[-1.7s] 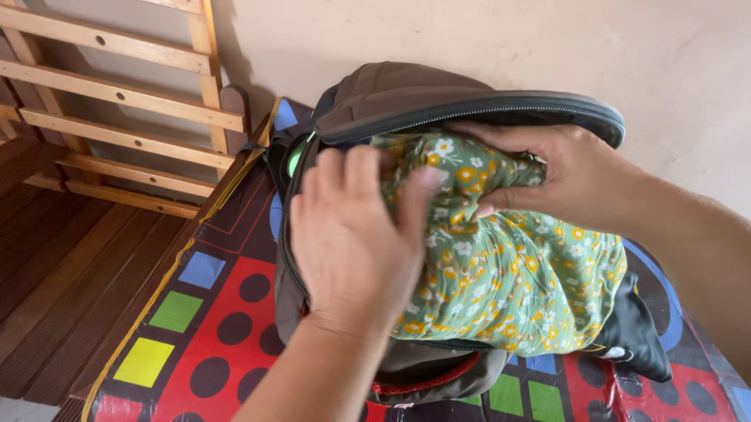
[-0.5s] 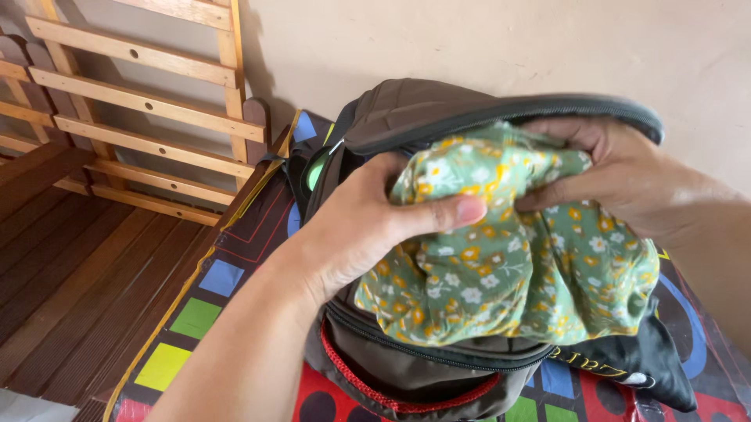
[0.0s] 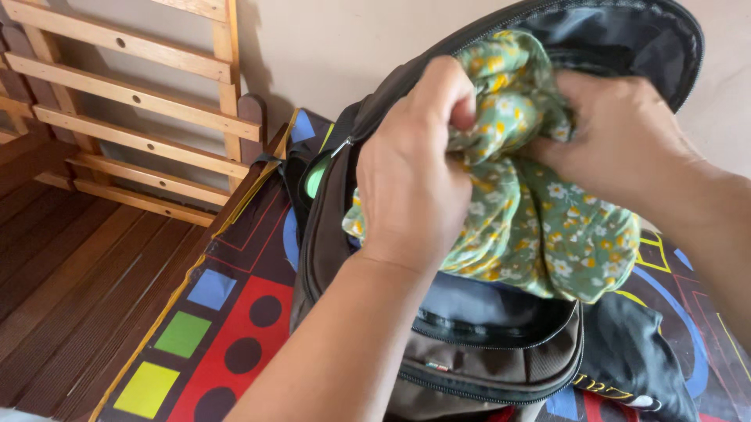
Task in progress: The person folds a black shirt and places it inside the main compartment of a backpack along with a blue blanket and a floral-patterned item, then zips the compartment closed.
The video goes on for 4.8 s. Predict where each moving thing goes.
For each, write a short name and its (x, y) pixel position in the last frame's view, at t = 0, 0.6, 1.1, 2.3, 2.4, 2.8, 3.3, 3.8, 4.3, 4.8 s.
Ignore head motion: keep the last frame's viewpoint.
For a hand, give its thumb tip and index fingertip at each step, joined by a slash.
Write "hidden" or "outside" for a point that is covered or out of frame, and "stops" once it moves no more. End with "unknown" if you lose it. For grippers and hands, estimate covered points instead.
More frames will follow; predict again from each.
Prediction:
green floral cloth: (516, 193) (536, 222) (533, 222) (325, 227) (186, 160) (68, 99) (497, 175) (422, 163) (514, 184) (502, 189)
brown backpack: (452, 287) (467, 209) (482, 223) (566, 256) (486, 263) (451, 249) (457, 239) (455, 229) (444, 229) (475, 212)
left hand: (435, 149)/(449, 123) (461, 145)/(498, 80) (449, 134)/(465, 112) (389, 267)/(350, 277) (341, 240)/(317, 260) (237, 121)/(221, 142) (475, 205)/(473, 165) (525, 186)/(527, 179) (512, 194)/(481, 154) (461, 143)/(440, 126)
right hand: (522, 146)/(533, 97) (541, 212)/(558, 179) (548, 197)/(541, 164) outside/(554, 73) outside/(555, 72) outside/(537, 43) (564, 107)/(516, 80) (540, 117)/(527, 81) (594, 43)/(553, 79) (620, 54)/(560, 70)

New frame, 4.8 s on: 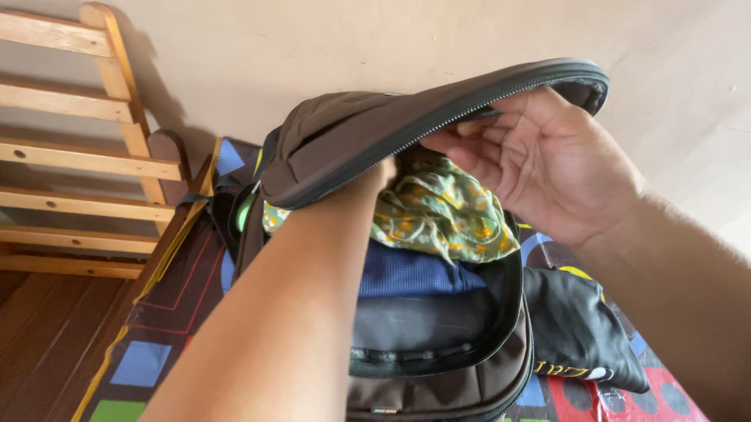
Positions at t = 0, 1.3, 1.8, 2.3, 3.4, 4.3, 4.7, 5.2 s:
green floral cloth: (434, 211) (390, 219) (429, 215) (427, 225) (427, 209) hidden hidden hidden
brown backpack: (393, 264) (381, 238) (394, 264) (408, 248) (408, 263) (418, 243) stops
left hand: (387, 172)/(365, 156) (504, 196)/(459, 143) (406, 188)/(382, 184) (408, 193)/(367, 138) (375, 166)/(350, 141) (387, 189)/(369, 160) (498, 306)/(477, 267) (607, 377)/(597, 343)
right hand: (504, 88)/(457, 103) (515, 113)/(463, 131) (515, 92)/(441, 115) (522, 99)/(467, 119) (502, 67)/(443, 84) (450, 267)/(439, 261) (512, 309)/(503, 288) (612, 369)/(636, 344)

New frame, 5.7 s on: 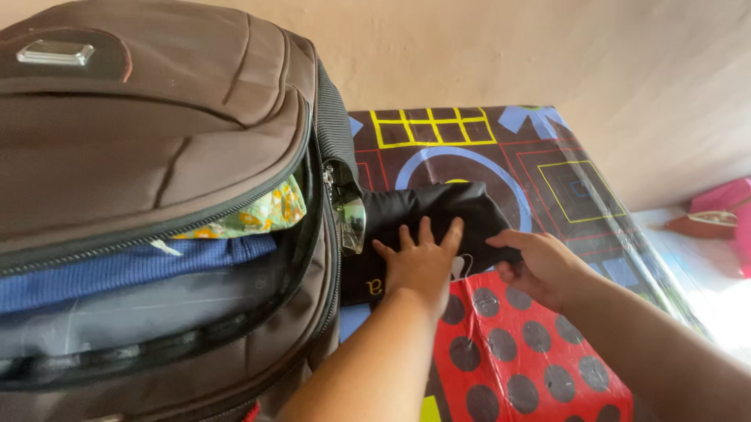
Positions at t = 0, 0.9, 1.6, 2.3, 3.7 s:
black shirt with gold lettering: (428, 229) outside outside outside outside
brown backpack: (164, 211) (164, 211) (79, 253) (194, 259) (177, 249)
right hand: (492, 240)/(495, 246) (391, 84)/(370, 40) (100, 285)/outside outside outside

